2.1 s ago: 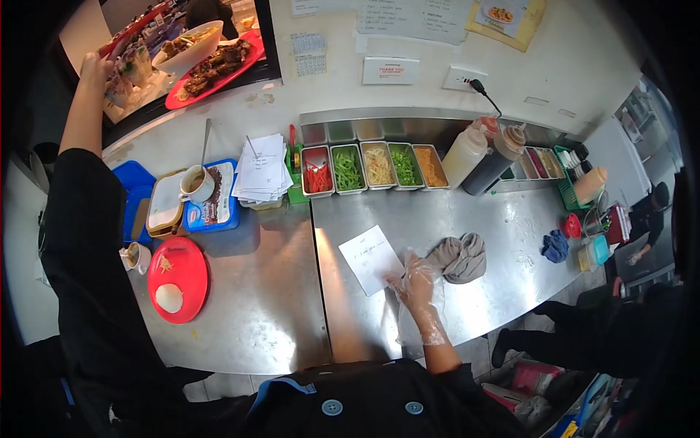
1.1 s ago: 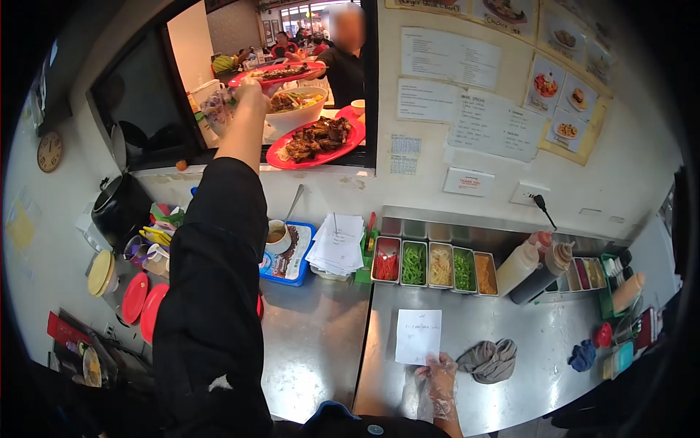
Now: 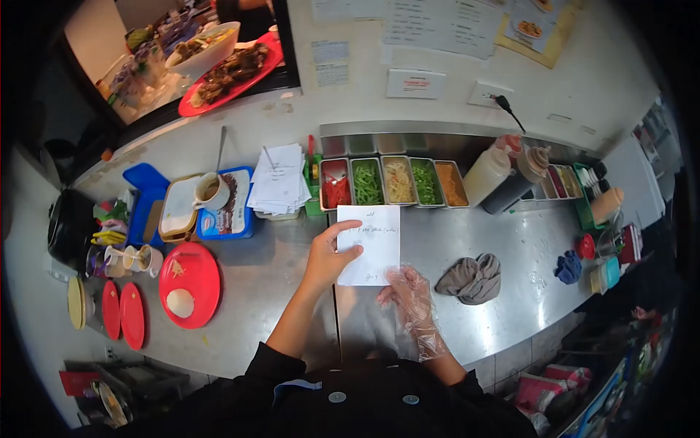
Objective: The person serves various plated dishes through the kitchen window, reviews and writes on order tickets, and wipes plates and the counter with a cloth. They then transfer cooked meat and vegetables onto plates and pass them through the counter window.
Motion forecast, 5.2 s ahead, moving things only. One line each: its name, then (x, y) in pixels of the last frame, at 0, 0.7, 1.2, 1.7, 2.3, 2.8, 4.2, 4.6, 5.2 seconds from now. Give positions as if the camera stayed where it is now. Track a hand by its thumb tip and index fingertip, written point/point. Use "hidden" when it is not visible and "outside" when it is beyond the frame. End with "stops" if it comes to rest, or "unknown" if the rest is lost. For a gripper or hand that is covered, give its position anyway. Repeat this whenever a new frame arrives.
white order ticket with a short note: (369, 244) (266, 156) (250, 219) (263, 208) (275, 176) (276, 177) hidden hidden hidden
red pen: (312, 147) (312, 147) (303, 140) (293, 214) (319, 153) (302, 148) stops
grey cloth: (470, 278) (470, 278) (470, 278) (470, 278) (470, 278) (470, 278) (672, 207) stops
left hand: (361, 250)/(360, 224) (266, 155)/(252, 141) (232, 208)/(224, 201) (245, 206)/(241, 198) (272, 172)/(268, 153) (278, 272)/(267, 256) (581, 295)/(581, 288) (584, 307)/(583, 300) (544, 352)/(536, 344)
right hand: (392, 273)/(387, 272) (380, 253)/(379, 248) (297, 143)/(301, 149) (279, 211)/(278, 206) (310, 152)/(312, 154) (436, 248)/(452, 235) (668, 206)/(674, 201) (645, 222)/(648, 205) unknown

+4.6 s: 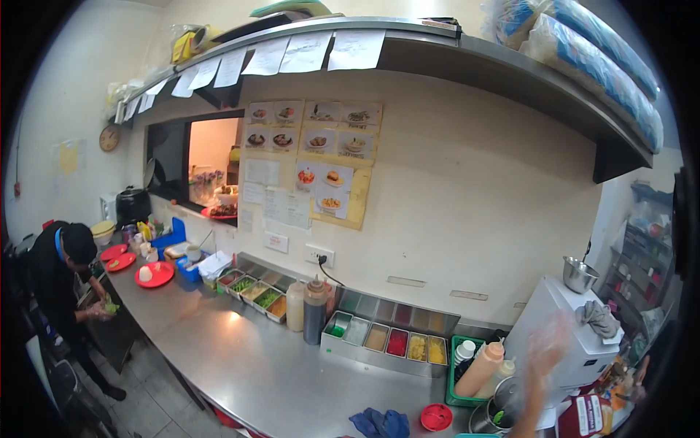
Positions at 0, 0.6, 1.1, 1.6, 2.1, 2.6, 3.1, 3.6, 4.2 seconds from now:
red pen: (231, 257) (231, 257) (231, 257) (231, 257) (233, 258) (193, 282) (194, 310) (196, 314) (185, 311)
white handwritten order ticket: (355, 50) (355, 50) (190, 229) (181, 256) (171, 261) (176, 281) (179, 290) (181, 295) (186, 297)
left hand: outside outside/(265, 436) (164, 242)/(162, 228) (180, 261)/(181, 256) (182, 305)/(185, 305) (186, 316)/(190, 306) stops
right hand: (484, 353)/(502, 332) (337, 107)/(350, 85) (187, 231)/(188, 223) (217, 215)/(219, 218) (232, 261)/(236, 265) (197, 283)/(197, 285) (195, 312)/(195, 313) (197, 316)/(197, 317) (191, 315)/(190, 316)

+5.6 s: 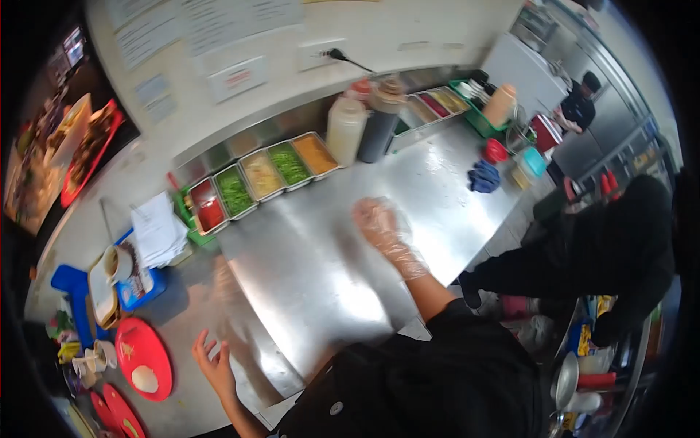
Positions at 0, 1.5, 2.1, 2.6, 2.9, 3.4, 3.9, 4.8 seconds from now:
blue cloth: (483, 176) (344, 193) (335, 246) (528, 232) (457, 216) (466, 143) (462, 147) hidden
left hand: (226, 344)/(206, 331) outside (391, 437)/(381, 437) (428, 354)/(420, 343) (438, 317)/(426, 311) (417, 248)/(407, 250) (426, 262)/(415, 263) (428, 364)/(423, 361)
right hand: (353, 209)/(359, 206) (334, 228)/(322, 214) (339, 279)/(326, 263) (516, 228)/(514, 225) (459, 245)/(452, 232) (465, 161)/(463, 146) (455, 172)/(451, 162) unknown

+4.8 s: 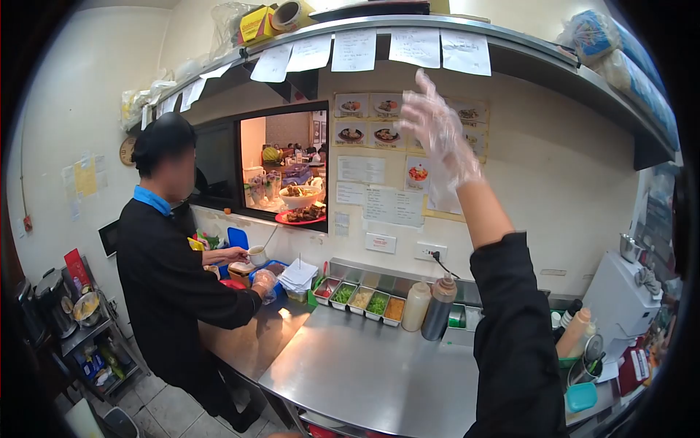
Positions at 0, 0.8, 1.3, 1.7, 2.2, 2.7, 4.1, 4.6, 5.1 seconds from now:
red pen: (325, 269) (325, 269) (324, 257) (319, 342) (303, 355) (309, 359) (304, 361) (329, 361) (307, 370)
white order ticket with a long list: (415, 47) (280, 302) (285, 320) (294, 331) (296, 333) (298, 338) (299, 334) stops
left hand: outside (290, 337)/(279, 327) (298, 347)/(293, 335) (298, 359)/(297, 339) (297, 359)/(293, 338) (294, 363)/(293, 340) (294, 362)/(298, 339) stops
right hand: (414, 95)/(419, 81) (315, 284)/(315, 288) (318, 256)/(324, 262) (309, 335)/(310, 335) (294, 348)/(295, 345) (298, 350)/(299, 350) (294, 353)/(295, 350) (318, 351)/(320, 351) (296, 363)/(297, 358)

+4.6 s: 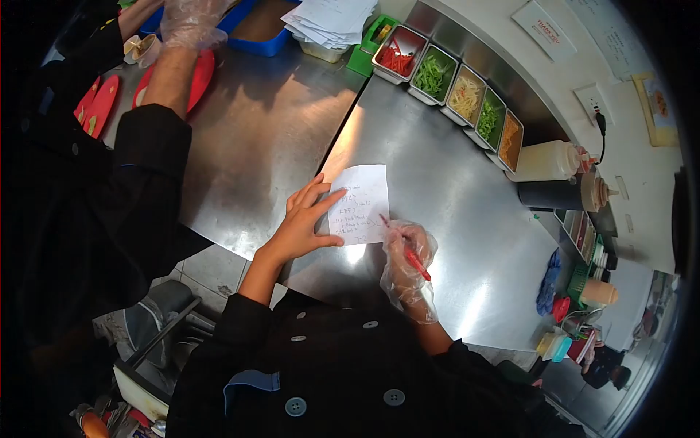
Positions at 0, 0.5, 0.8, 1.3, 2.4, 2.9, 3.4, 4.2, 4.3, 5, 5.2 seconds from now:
red pen: (408, 252) (364, 266) (389, 261) (369, 259) (416, 244) (415, 244) (400, 192) (391, 190) stops
right hand: (391, 232)/(394, 233) (346, 256)/(348, 248) (373, 246)/(375, 241) (357, 247)/(358, 241) (394, 232)/(397, 232) (393, 230)/(395, 232) (376, 182)/(380, 182) (369, 184)/(372, 182) stops

